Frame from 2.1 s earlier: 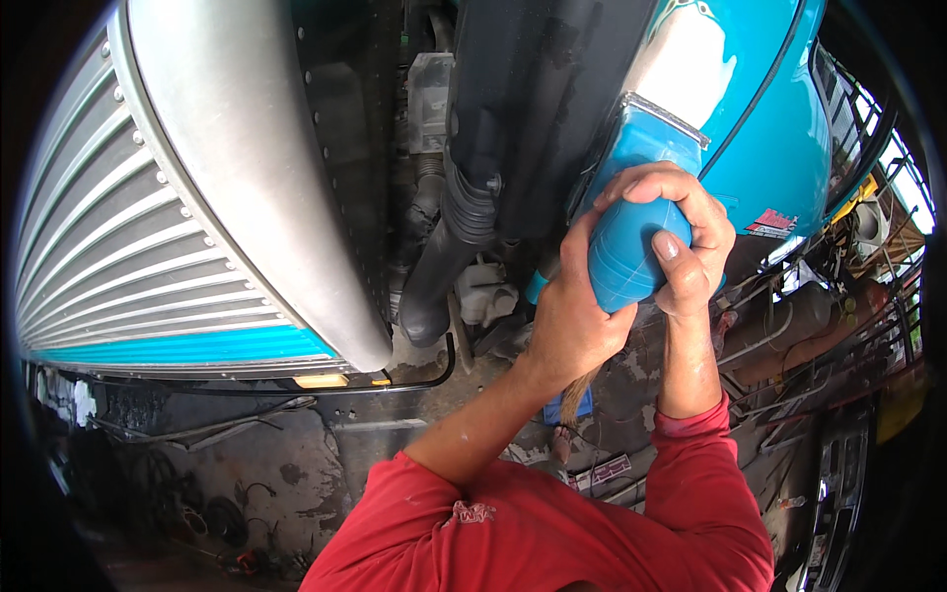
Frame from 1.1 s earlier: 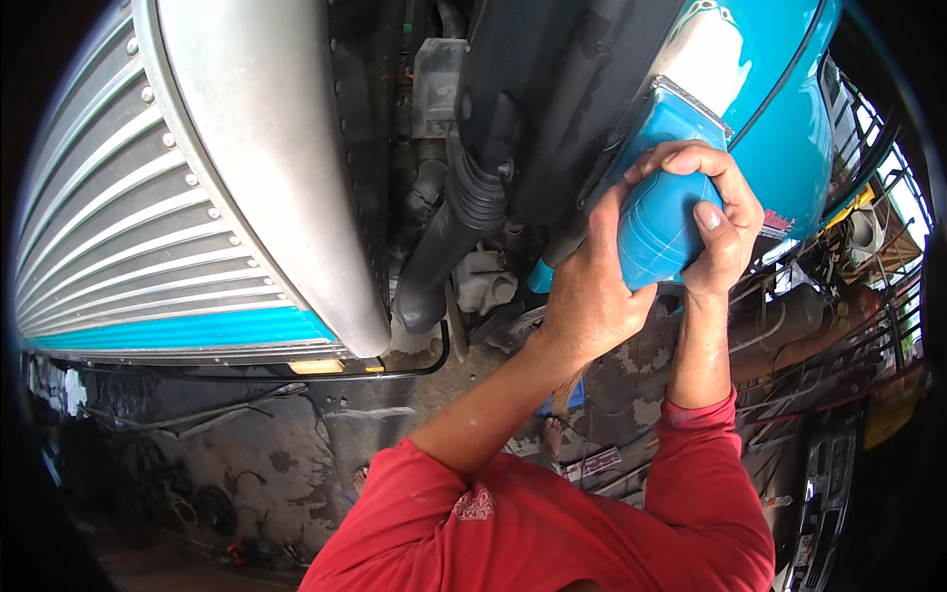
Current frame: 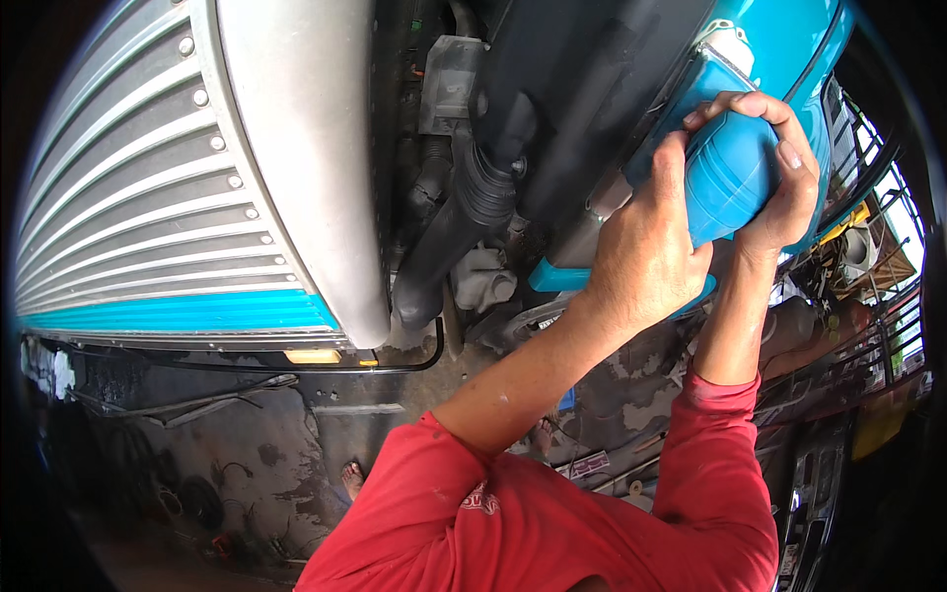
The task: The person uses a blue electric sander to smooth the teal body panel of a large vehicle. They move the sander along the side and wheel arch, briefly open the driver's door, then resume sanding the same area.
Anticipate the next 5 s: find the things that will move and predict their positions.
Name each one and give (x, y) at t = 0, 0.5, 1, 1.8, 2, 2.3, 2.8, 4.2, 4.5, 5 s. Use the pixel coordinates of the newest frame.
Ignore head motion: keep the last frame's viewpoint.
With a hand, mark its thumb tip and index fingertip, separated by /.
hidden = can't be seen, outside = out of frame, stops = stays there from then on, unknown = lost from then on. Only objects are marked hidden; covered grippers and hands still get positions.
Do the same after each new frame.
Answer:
blue electric sander: (722, 151) (645, 227) (660, 215) (699, 178) (664, 213) (635, 238) (725, 150) (685, 188) (740, 131) (743, 138)
left hand: (702, 237)/(672, 130) (637, 286)/(609, 210) (648, 277)/(616, 198) (683, 259)/(656, 155) (649, 281)/(622, 197) (626, 295)/(597, 218) (707, 238)/(679, 129) (668, 267)/(639, 169) (722, 223)/(690, 109) (723, 220)/(694, 117)
right hand: (787, 152)/(730, 101) (679, 242)/(651, 207) (697, 229)/(659, 189) (768, 189)/(718, 139) (711, 230)/(673, 188) (663, 255)/(633, 218) (807, 157)/(739, 97) (742, 195)/(687, 151) (814, 134)/(748, 76) (834, 165)/(767, 79)

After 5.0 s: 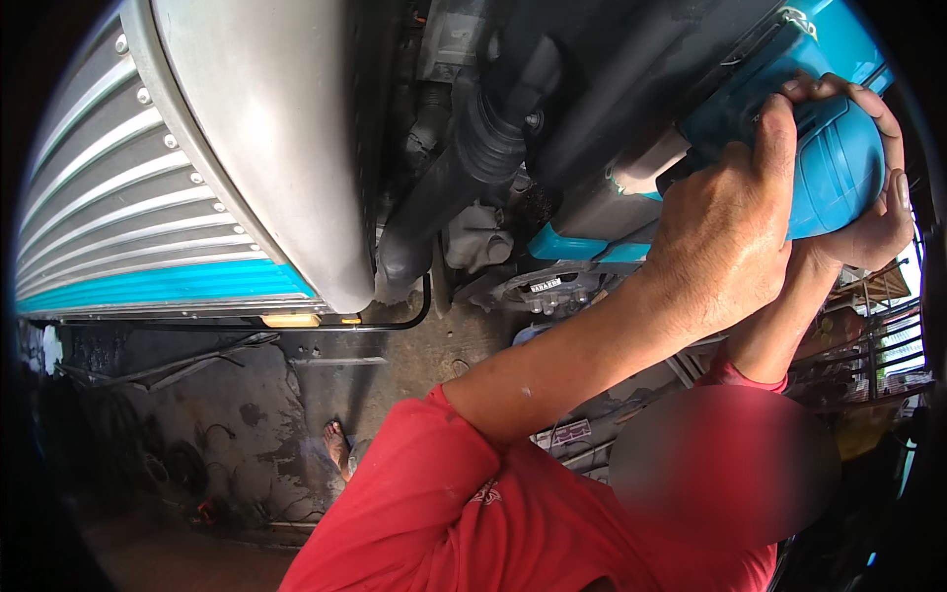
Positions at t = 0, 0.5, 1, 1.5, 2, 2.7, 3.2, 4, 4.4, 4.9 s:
blue electric sander: (814, 141) (705, 208) (633, 246) (710, 192) (726, 180) (766, 152) (707, 194) (745, 162) (761, 153) (647, 227)
left hand: (772, 222)/(766, 102) (677, 273)/(668, 176) (614, 289)/(595, 216) (678, 265)/(648, 166) (690, 259)/(660, 157) (722, 243)/(705, 118) (673, 264)/(650, 165) (703, 238)/(696, 129) (715, 233)/(707, 121) (631, 281)/(610, 197)
right hand: (899, 204)/(849, 88) (761, 258)/(735, 179) (638, 273)/(631, 221) (733, 220)/(716, 152) (749, 201)/(727, 135) (817, 162)/(771, 97) (731, 215)/(711, 151) (795, 176)/(749, 110) (812, 163)/(765, 97) (652, 244)/(646, 196)

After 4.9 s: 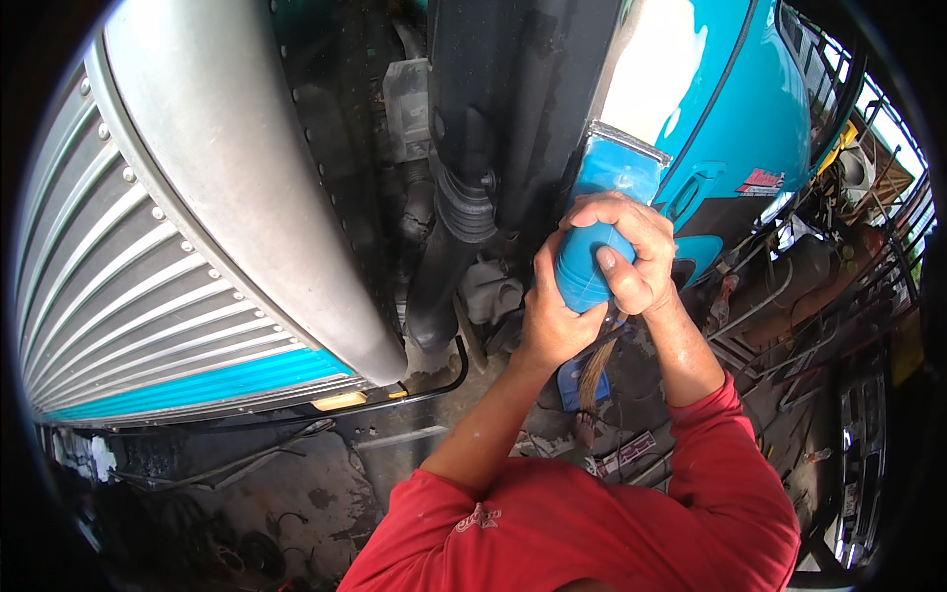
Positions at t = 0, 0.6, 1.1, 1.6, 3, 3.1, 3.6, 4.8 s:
blue electric sander: (599, 240) (659, 145) (644, 178) (618, 232) (618, 216) (604, 239) (623, 201) (645, 182)
left hand: (610, 289)/(564, 225) (665, 231)/(607, 136) (657, 248)/(603, 162) (624, 288)/(576, 221) (630, 276)/(582, 200) (614, 289)/(569, 222) (633, 268)/(582, 189) (654, 251)/(603, 170)
right hand: (600, 254)/(581, 216) (711, 132)/(645, 88) (701, 176)/(649, 128) (629, 248)/(600, 208) (649, 219)/(610, 181) (619, 247)/(591, 211) (656, 206)/(615, 166) (709, 162)/(650, 113)

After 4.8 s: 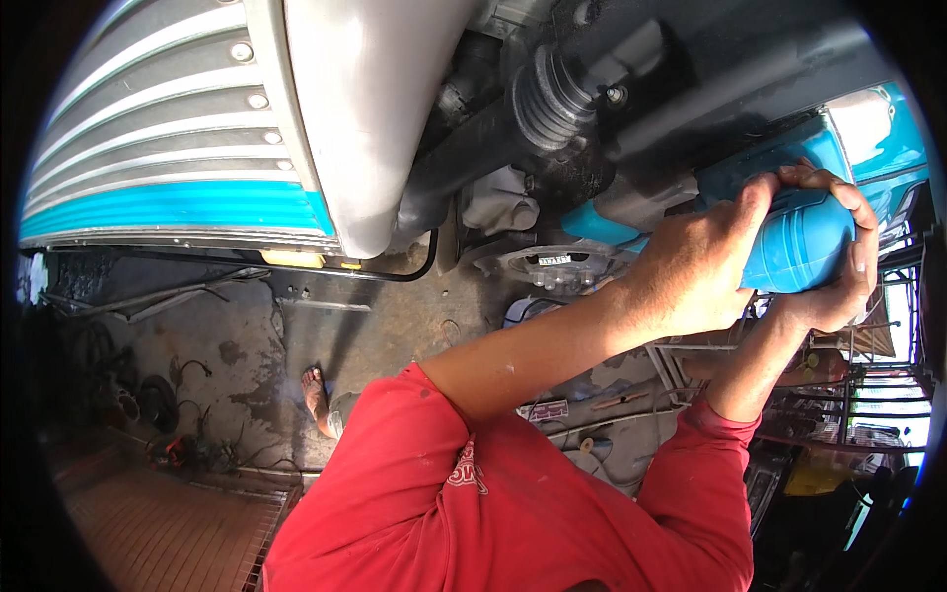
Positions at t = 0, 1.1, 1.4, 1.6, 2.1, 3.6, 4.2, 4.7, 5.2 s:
blue electric sander: (792, 219) (790, 217) (860, 200) (855, 202) (855, 197) (757, 250) (868, 241) (775, 253) (835, 224)
left hand: (747, 275)/(762, 178) (735, 272)/(755, 171) (795, 250)/(819, 147) (797, 250)/(821, 150) (797, 251)/(810, 145) (712, 280)/(720, 198) (802, 269)/(849, 188) (733, 280)/(731, 209) (775, 267)/(792, 180)
right hand: (855, 255)/(834, 175) (824, 248)/(809, 186) (901, 216)/(877, 158) (900, 219)/(878, 161) (898, 212)/(872, 150) (807, 275)/(781, 235) (912, 288)/(894, 223) (805, 314)/(794, 250) (877, 255)/(852, 204)

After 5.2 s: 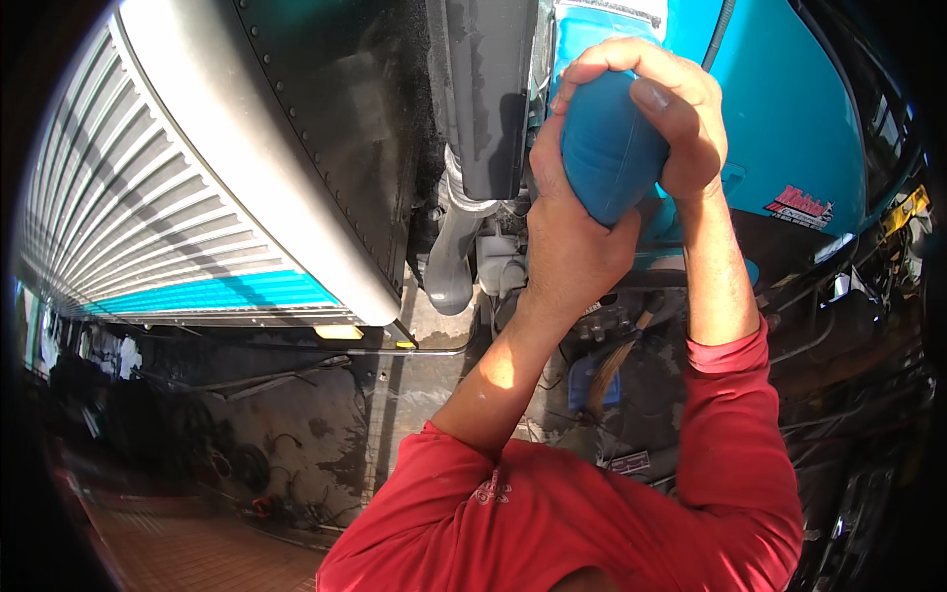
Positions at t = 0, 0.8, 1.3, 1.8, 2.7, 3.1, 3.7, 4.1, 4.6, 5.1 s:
blue electric sander: (611, 118) (617, 109) (587, 184) (629, 105) (648, 79) (597, 172) (610, 144) (629, 110) (599, 205) (635, 91)
left hand: (622, 209)/(557, 122) (625, 199)/(560, 107) (600, 246)/(542, 172) (642, 189)/(569, 98) (656, 176)/(576, 77) (609, 246)/(552, 164) (626, 223)/(556, 135) (642, 196)/(559, 100) (613, 257)/(554, 195) (648, 179)/(572, 84)
right hand: (632, 95)/(576, 87) (667, 68)/(616, 54) (613, 161)/(569, 155) (722, 46)/(638, 32) (723, 22)/(632, 19) (640, 141)/(582, 134) (662, 96)/(596, 108) (696, 53)/(622, 53) (622, 179)/(581, 184) (686, 68)/(611, 41)

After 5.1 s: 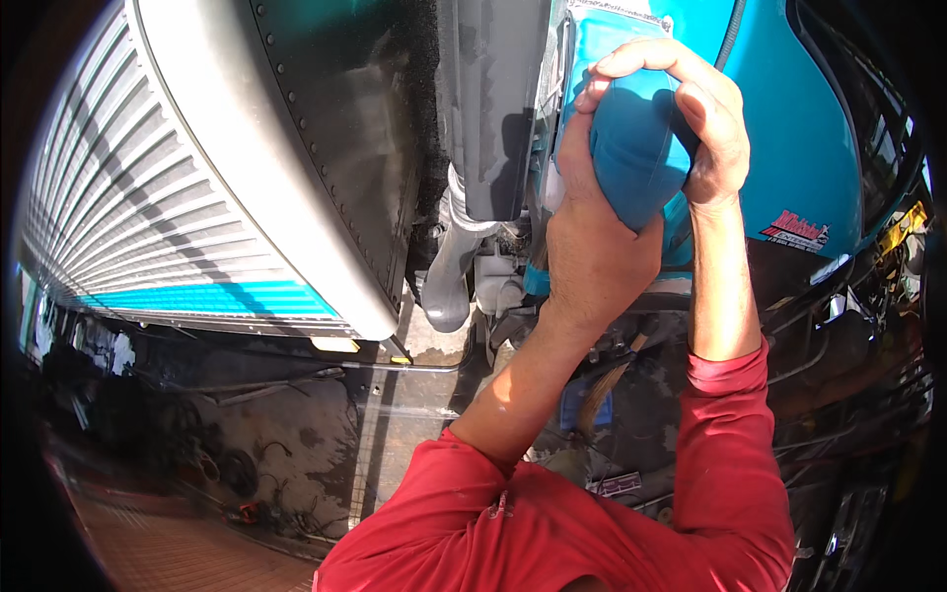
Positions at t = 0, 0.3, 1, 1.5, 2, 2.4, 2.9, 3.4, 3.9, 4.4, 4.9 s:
blue electric sander: (636, 121) (622, 161) (624, 119) (585, 207) (662, 82) (592, 222) (672, 112) (597, 232) (648, 118) (614, 181) (619, 184)
left hand: (645, 206)/(576, 112) (631, 227)/(572, 132) (628, 204)/(571, 108) (593, 264)/(539, 184) (657, 180)/(579, 70) (605, 271)/(547, 201) (665, 199)/(603, 97) (608, 277)/(563, 212) (643, 205)/(573, 102) (615, 251)/(562, 161) (610, 256)/(560, 163)
right hand: (686, 101)/(615, 72) (662, 143)/(602, 115) (663, 86)/(612, 66) (602, 184)/(562, 170) (728, 33)/(674, 8) (616, 208)/(577, 198) (749, 67)/(668, 45) (641, 209)/(594, 205) (727, 56)/(641, 46) (672, 142)/(606, 142) (674, 156)/(611, 148)

